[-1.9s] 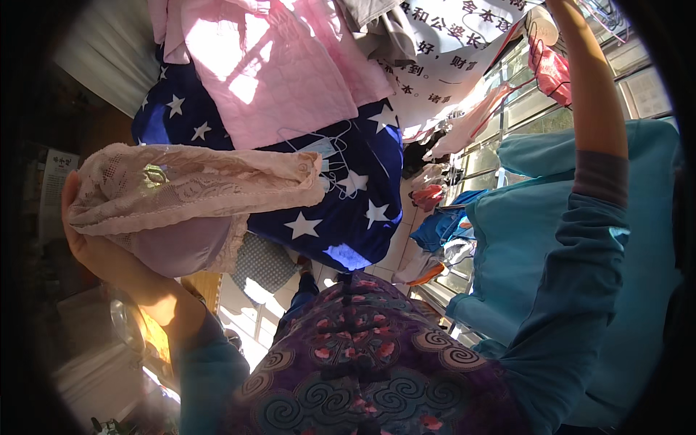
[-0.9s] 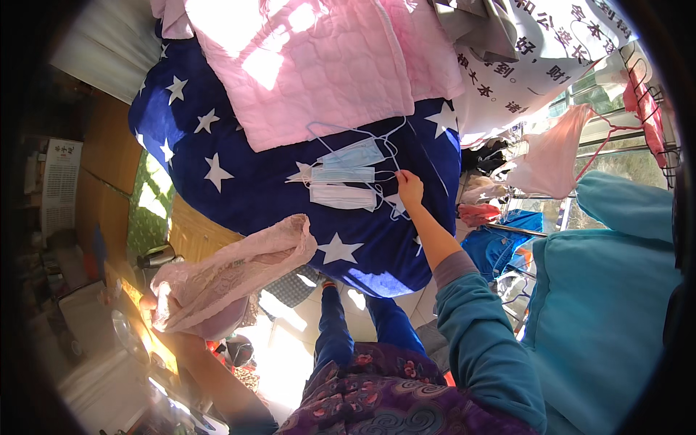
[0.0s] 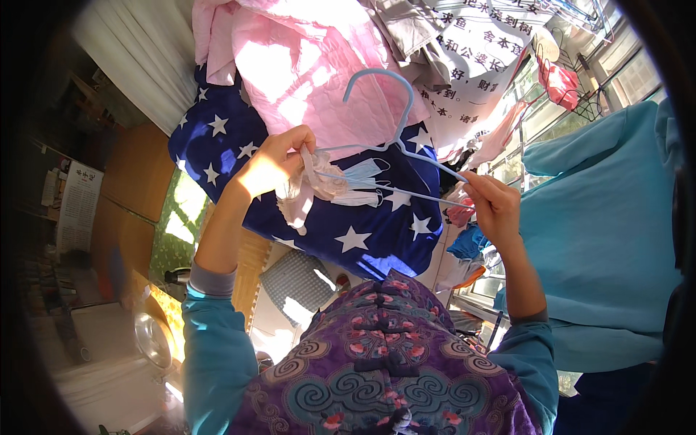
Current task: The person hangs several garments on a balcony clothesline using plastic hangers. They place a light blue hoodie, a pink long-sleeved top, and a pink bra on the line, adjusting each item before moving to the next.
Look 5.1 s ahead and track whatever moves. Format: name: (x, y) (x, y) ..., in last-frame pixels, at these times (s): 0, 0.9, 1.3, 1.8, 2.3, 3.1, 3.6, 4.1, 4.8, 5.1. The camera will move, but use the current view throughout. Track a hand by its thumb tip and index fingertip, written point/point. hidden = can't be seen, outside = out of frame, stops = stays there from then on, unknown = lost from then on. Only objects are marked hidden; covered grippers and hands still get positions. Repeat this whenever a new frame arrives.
pink lace bra: (310, 183) (328, 153) (319, 164) (379, 156) (400, 173) (420, 183) (427, 189) (435, 205) (558, 185) (615, 155)
light blue plastic hanger: (389, 158) (381, 17) (269, 0) (340, 95) (393, 135) (432, 150) (419, 146) (454, 156) (598, 146) (648, 105)
left hand: (301, 155)/(307, 150) (314, 69)/(309, 35) (239, 80)/(239, 52) (244, 129)/(255, 112) (278, 140)/(303, 129) (326, 143)/(349, 138) (343, 127)/(351, 128) (356, 126)/(361, 126) (404, 146)/(410, 135) (397, 156)/(405, 148)
right hand: (466, 185)/(463, 171) (361, 204)/(356, 190) (391, 230)/(402, 225) (483, 192)/(496, 188) (496, 204)/(503, 203) (503, 188)/(509, 183) (504, 206)/(500, 207) (522, 213)/(511, 217) (598, 243)/(591, 231) (645, 187)/(641, 173)

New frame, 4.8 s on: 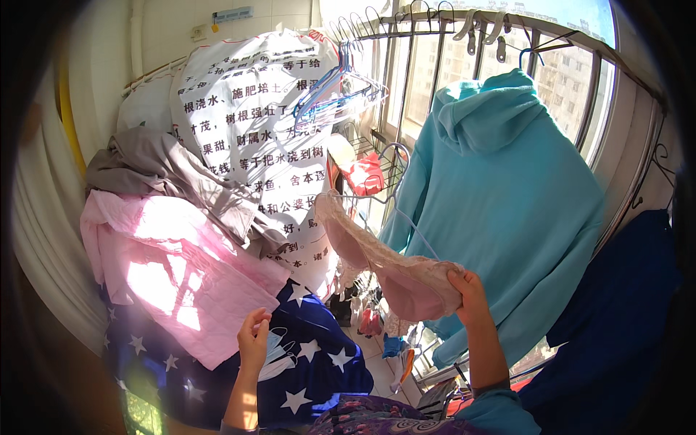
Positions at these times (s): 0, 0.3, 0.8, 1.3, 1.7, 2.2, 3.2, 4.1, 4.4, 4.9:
pink lace bra: (386, 266) (406, 208) (395, 133) (389, 148) (402, 145) (402, 145) (402, 145) hidden hidden hidden
light blue plastic hanger: (389, 215) (406, 140) (404, 70) (399, 87) (404, 83) (404, 83) (404, 83) hidden hidden hidden
light blue plastic hanger: hidden hidden hidden hidden hidden (330, 89) (304, 159) outside (227, 430) (249, 373)
pink plastic hanger: hidden hidden hidden hidden hidden (337, 98) (323, 163) outside outside outside
left hand: (265, 320)/(264, 309) (262, 331)/(265, 322) (256, 353)/(260, 347) (266, 381)/(270, 376) (267, 406)/(270, 402) (279, 428)/(280, 424) (266, 387)/(263, 377) outside outside outside
right hand: (450, 270)/(439, 267) (448, 197)/(439, 192) (420, 102)/(414, 106) (415, 124)/(416, 118) (372, 180)/(381, 158) (297, 110)/(309, 117) (295, 266)/(306, 270) outside outside outside

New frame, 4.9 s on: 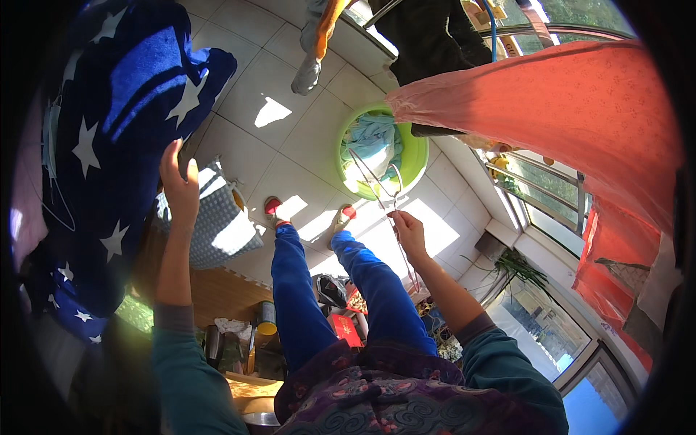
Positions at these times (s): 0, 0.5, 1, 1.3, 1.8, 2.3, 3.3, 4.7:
pink plastic hanger: (391, 217) (418, 238) (427, 253) (462, 274) (566, 366) hidden hidden hidden
white underpants: hidden (372, 166) (376, 173) (427, 203) outside hidden hidden hidden
left hand: (190, 165)/(180, 147) (368, 184)/(370, 179) (382, 189)/(386, 187) (433, 205)/(434, 211) unknown
right hand: (394, 215)/(387, 217) (427, 246)/(421, 248) (437, 263)/(430, 264) (473, 282)/(465, 282) (529, 394)/(539, 388) unknown

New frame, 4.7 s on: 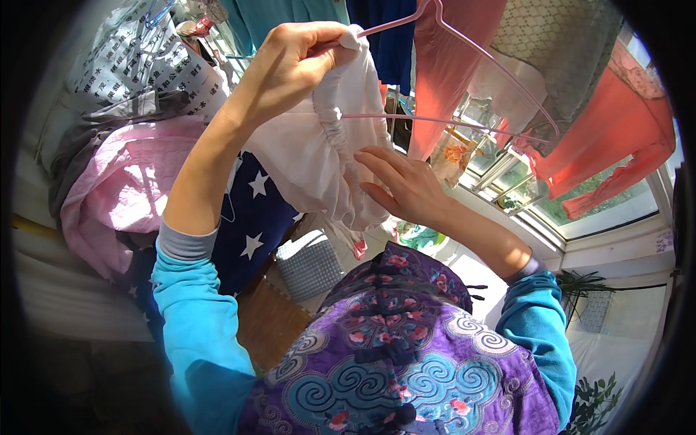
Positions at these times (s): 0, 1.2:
pink plastic hanger: (435, 65) (380, 86)
white underpants: (321, 147) (378, 149)
left hand: (333, 51)/(346, 45) (320, 102)/(327, 90)
right hand: (366, 190)/(366, 167) (440, 131)/(444, 112)

